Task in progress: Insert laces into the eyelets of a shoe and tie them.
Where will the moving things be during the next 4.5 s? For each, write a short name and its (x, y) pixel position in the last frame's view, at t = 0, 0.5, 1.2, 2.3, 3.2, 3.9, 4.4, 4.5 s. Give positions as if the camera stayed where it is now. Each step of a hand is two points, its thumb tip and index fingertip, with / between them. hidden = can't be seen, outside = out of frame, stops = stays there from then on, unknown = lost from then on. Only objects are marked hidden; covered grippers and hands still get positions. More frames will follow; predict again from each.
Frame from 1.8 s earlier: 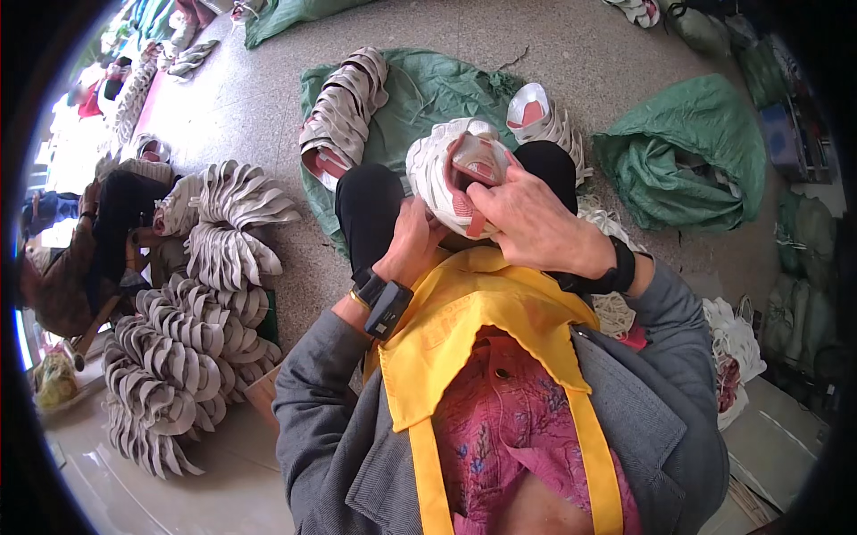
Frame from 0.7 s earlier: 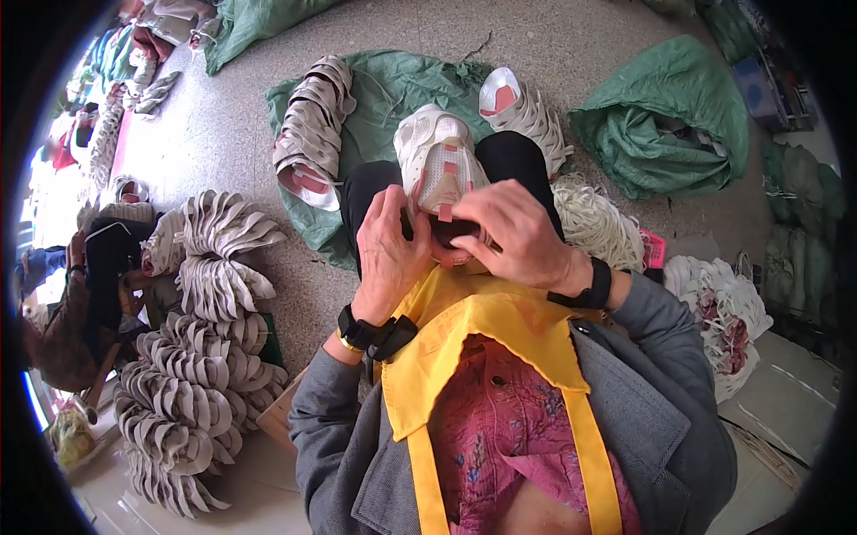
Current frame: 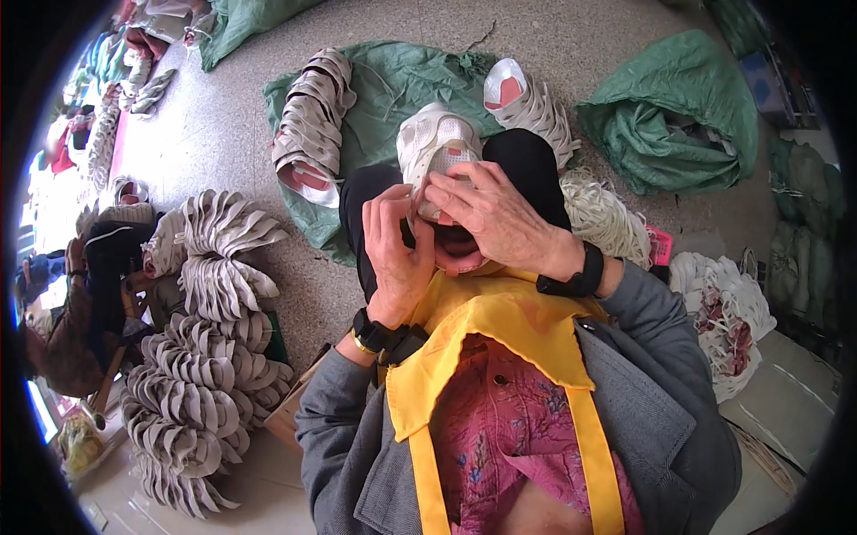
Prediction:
white and pink shoe upper: (439, 177) (443, 179) (445, 185) (450, 188) (455, 187) (465, 175) (458, 176) (456, 176)
white flat shoelace: hidden hidden hidden (563, 195) (590, 134) (485, 225) (478, 222) (474, 223)
left hand: (416, 220)/(413, 202) (424, 225)/(426, 214) (437, 235)/(435, 205) (427, 230)/(416, 210) (412, 216)/(409, 202) (457, 235)/(450, 229) (465, 229)/(462, 223) (464, 228)/(460, 221)
right hand: (455, 223)/(432, 192) (481, 231)/(456, 203) (481, 205)/(472, 162) (565, 199)/(564, 190) (585, 141)/(578, 147) (500, 240)/(514, 236) (495, 219)/(482, 204) (483, 222)/(471, 213)

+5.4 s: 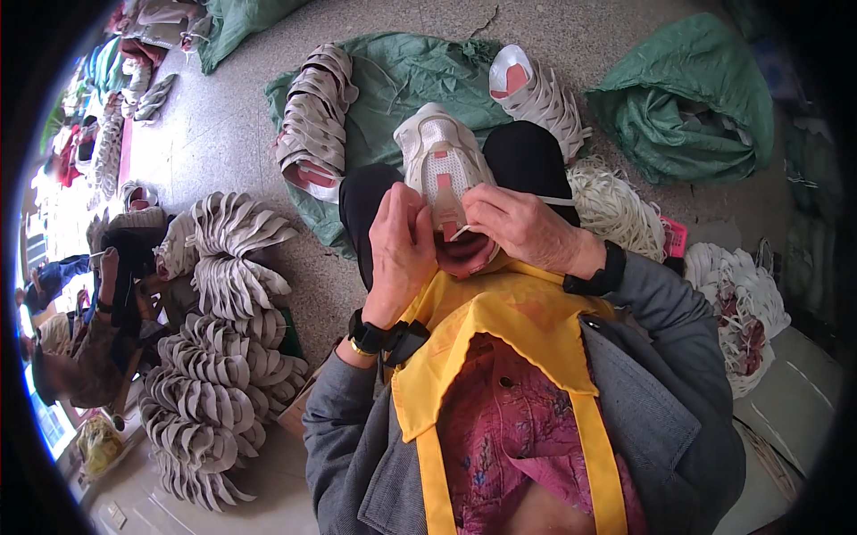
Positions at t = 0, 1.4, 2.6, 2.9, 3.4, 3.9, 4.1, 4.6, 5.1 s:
white flat shoelace: (552, 201) (542, 205) (474, 165) (476, 166) (476, 164) (462, 166) (467, 165) (541, 169) (542, 167)
left hand: (424, 209)/(417, 205) (435, 233)/(426, 230) (445, 167)/(426, 170) (443, 168)/(425, 170) (444, 168)/(423, 171) (443, 167)/(421, 171) (440, 172)/(422, 171) (429, 174)/(422, 171) (423, 172)/(418, 166)
right hand: (480, 229)/(477, 220) (493, 248)/(493, 241) (476, 166)/(476, 161) (472, 162)/(472, 157) (474, 161)/(476, 158) (459, 166)/(463, 161) (460, 164)/(464, 157) (459, 162)/(461, 157) (455, 170)/(455, 162)

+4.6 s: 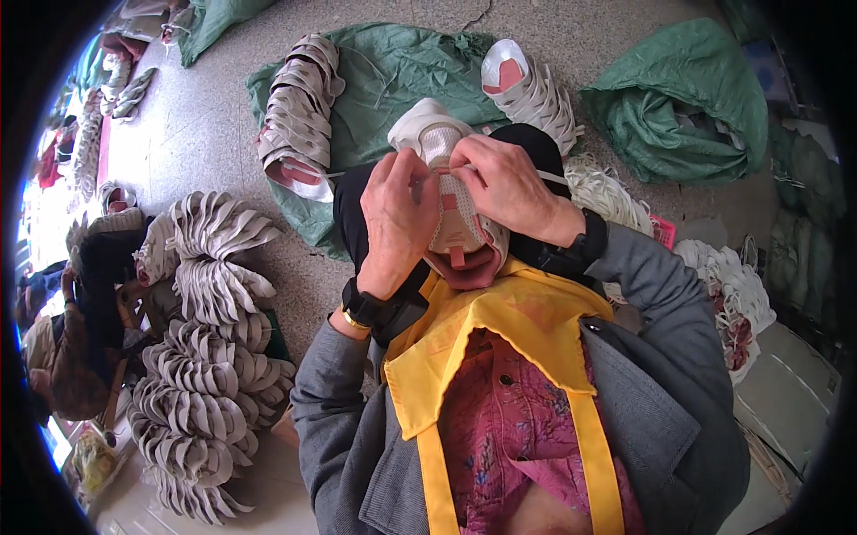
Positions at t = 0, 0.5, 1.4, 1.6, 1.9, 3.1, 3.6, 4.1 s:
white flat shoelace: (546, 175) (546, 173) (546, 172) (458, 163) (456, 168) (467, 168) (476, 166) (478, 165)
left hand: (428, 177)/(421, 173) (421, 174)/(416, 168) (424, 165)/(424, 156) (421, 165)/(422, 156) (412, 162)/(409, 157) (400, 172)/(403, 162) (400, 182)/(394, 176) (399, 180)/(401, 170)
right hand: (460, 165)/(462, 160) (455, 173)/(456, 164) (455, 170)/(456, 156) (463, 173)/(465, 156) (478, 179)/(469, 157) (515, 171)/(515, 162) (553, 166)/(553, 158) (574, 163)/(572, 157)

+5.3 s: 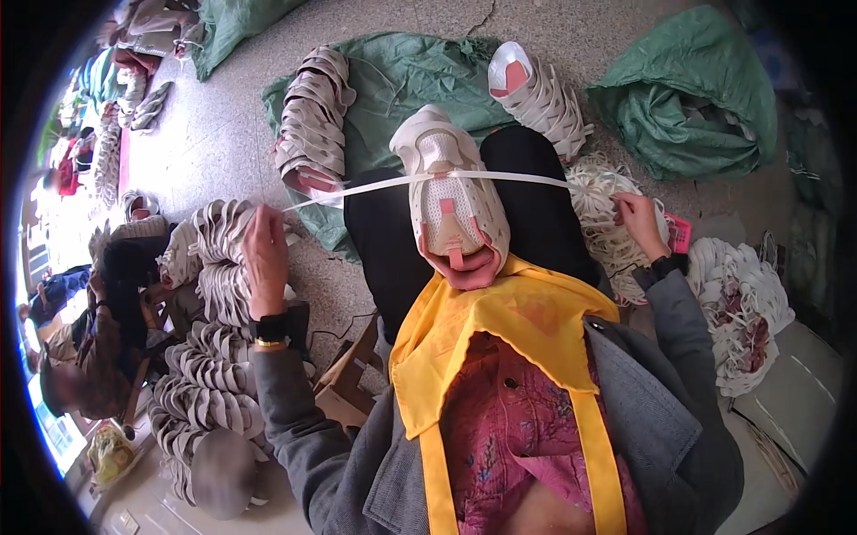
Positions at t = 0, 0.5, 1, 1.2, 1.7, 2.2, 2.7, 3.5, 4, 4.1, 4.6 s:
left hand: (275, 215)/(272, 218) (253, 232)/(253, 235) (160, 288)/(161, 291) (169, 285)/(170, 288) (159, 302)/(158, 304) (149, 273)/(150, 275) (391, 233)/(385, 238) (413, 182)/(406, 184) (412, 181)/(407, 182) (411, 178)/(407, 180) (416, 167)/(408, 172)
right hand: (621, 198)/(612, 196) (696, 133)/(688, 118) (703, 164)/(696, 154) (725, 171)/(718, 162) (745, 178)/(740, 171) (735, 144)/(730, 145) (541, 190)/(528, 188) (477, 159)/(469, 153) (468, 163)/(469, 159) stops

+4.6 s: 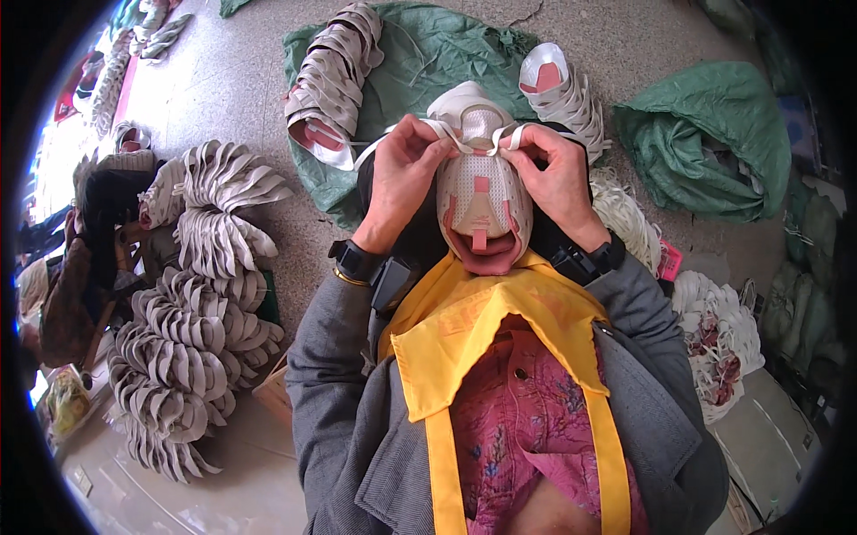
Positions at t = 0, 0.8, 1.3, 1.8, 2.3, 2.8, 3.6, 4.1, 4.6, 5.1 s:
left hand: (449, 139)/(440, 143) (453, 143)/(444, 143) (449, 146)/(442, 143) (455, 166)/(446, 144) (462, 172)/(449, 152) (488, 172)/(459, 142) (467, 178)/(448, 153) (454, 169)/(445, 144) (449, 169)/(452, 151) (453, 162)/(453, 152)
right hand: (506, 150)/(510, 143) (506, 147)/(513, 140) (506, 148)/(512, 141) (506, 182)/(508, 152) (518, 164)/(508, 148) (520, 165)/(514, 154) (510, 169)/(508, 161) (477, 170)/(485, 156) (473, 160)/(477, 156) (469, 163)/(476, 157)

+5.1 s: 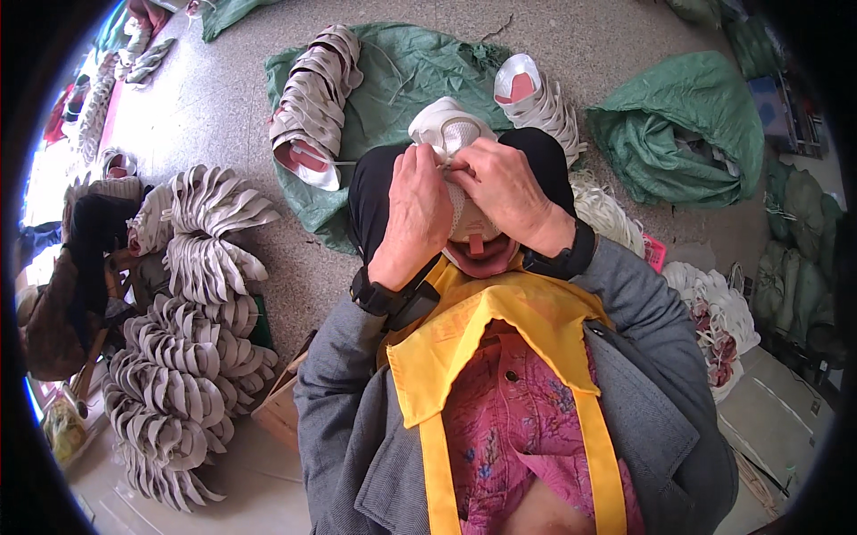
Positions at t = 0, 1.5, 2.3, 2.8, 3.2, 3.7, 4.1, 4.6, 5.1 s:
white and pink shoe upper: (461, 193) (470, 187) (470, 188) (468, 187) (478, 191) stops
white flat shoelace: (445, 162) (459, 158) (489, 171) (536, 150) (537, 123) (634, 116) (704, 115) (694, 90) (718, 37)
left hand: (437, 172)/(437, 162) (461, 220)/(442, 203) (453, 212)/(436, 199) (449, 206)/(435, 196) (461, 161)/(448, 139) (560, 129)/(535, 87) unknown
right hand: (452, 171)/(458, 166) (490, 163)/(492, 157) (539, 167)/(535, 175) unknown

